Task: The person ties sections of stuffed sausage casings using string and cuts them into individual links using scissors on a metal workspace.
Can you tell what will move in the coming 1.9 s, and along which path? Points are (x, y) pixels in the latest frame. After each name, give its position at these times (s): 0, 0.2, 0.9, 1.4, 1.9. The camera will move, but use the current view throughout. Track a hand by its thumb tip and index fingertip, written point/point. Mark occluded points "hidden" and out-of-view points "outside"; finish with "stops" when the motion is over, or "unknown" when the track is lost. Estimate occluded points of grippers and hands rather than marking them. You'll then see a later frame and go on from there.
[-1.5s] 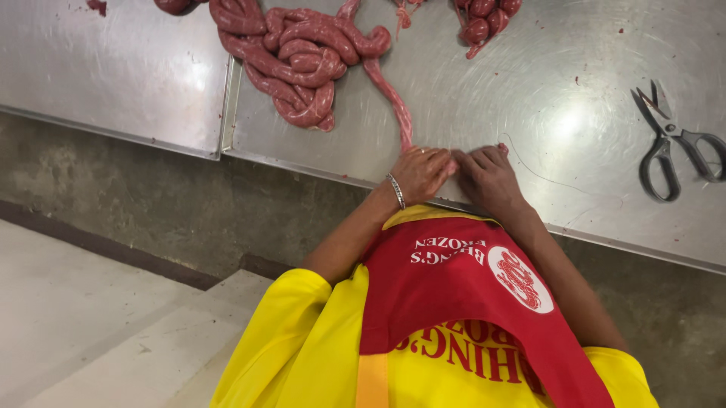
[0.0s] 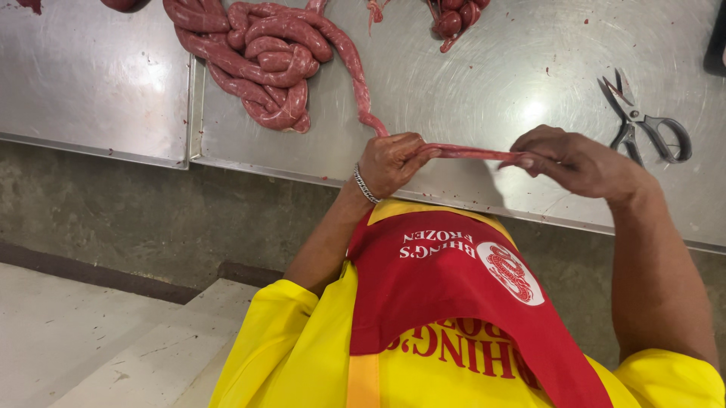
long pink stuffed sausage casing: (365, 108) (360, 103) (375, 92) (404, 127) (425, 86)
left hand: (437, 154)/(421, 155) (421, 152)/(405, 142) (464, 185)/(471, 163) (364, 80)/(376, 76) (493, 166)/(491, 136)
right hand: (524, 165)/(515, 161) (563, 135)/(559, 139) (391, 135)/(392, 102) (492, 177)/(477, 170) (476, 113)/(466, 110)

